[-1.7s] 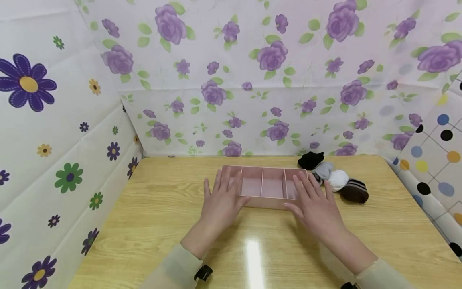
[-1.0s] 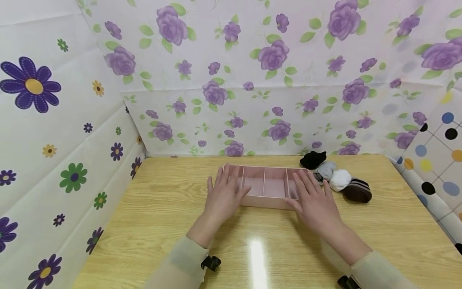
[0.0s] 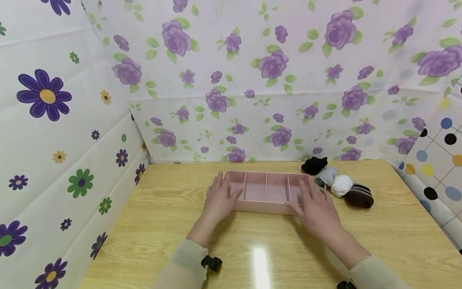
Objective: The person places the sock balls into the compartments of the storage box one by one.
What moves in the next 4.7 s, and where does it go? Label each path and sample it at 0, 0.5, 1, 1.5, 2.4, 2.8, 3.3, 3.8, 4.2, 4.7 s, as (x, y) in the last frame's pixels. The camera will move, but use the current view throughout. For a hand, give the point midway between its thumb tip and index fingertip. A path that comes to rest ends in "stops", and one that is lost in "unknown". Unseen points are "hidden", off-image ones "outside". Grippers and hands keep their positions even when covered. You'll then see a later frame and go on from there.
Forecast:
right hand: (289, 190) (289, 188) (286, 187) (287, 188) (307, 169) (311, 161) (308, 162) (304, 162) stops

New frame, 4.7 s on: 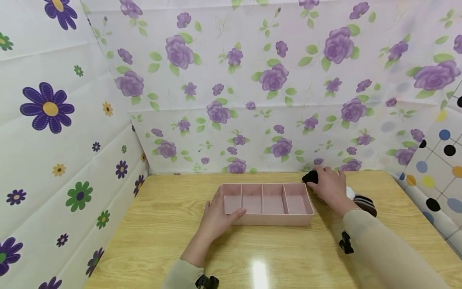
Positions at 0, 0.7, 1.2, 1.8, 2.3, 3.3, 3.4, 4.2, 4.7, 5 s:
black sock ball: (311, 177) (315, 172) (312, 176) (303, 190) (299, 198) (297, 203) stops
right hand: (306, 175) (310, 170) (308, 174) (298, 189) (294, 196) (313, 180) (315, 181) (318, 184) stops

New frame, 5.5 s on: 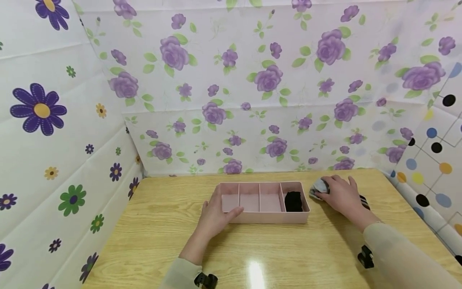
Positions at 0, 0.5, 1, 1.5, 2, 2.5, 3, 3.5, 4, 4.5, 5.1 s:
gray sock ball: (319, 189) (317, 187) (318, 182) (313, 181) (302, 181) (291, 185) (283, 187) (274, 194) (272, 197) stops
right hand: (314, 185) (313, 182) (314, 178) (309, 177) (299, 178) (288, 181) (279, 183) (269, 191) stops

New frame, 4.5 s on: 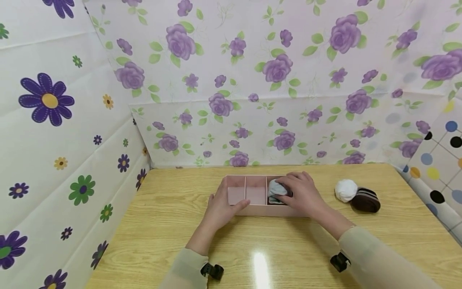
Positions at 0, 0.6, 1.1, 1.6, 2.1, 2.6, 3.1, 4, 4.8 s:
right hand: (273, 188) (276, 186) (286, 184) (303, 180) (318, 176) (330, 176) (337, 177) (335, 184) (335, 184)

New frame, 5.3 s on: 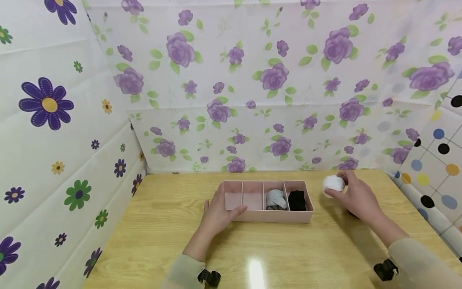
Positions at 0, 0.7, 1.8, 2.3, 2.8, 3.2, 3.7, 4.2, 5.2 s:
white sock ball: (334, 185) (323, 179) (295, 181) (281, 186) (268, 189) (260, 190) (255, 193) (254, 194) (254, 203)
right hand: (325, 182) (316, 177) (289, 179) (276, 184) (264, 188) (256, 188) (251, 191) stops

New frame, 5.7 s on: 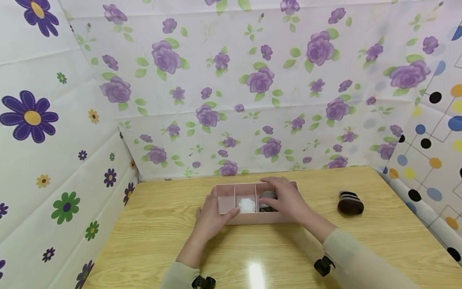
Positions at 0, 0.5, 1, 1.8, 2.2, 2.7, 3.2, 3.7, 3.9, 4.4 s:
right hand: (256, 189) (274, 184) (293, 182) (319, 183) (327, 186) (336, 190) (337, 196) (342, 201) stops

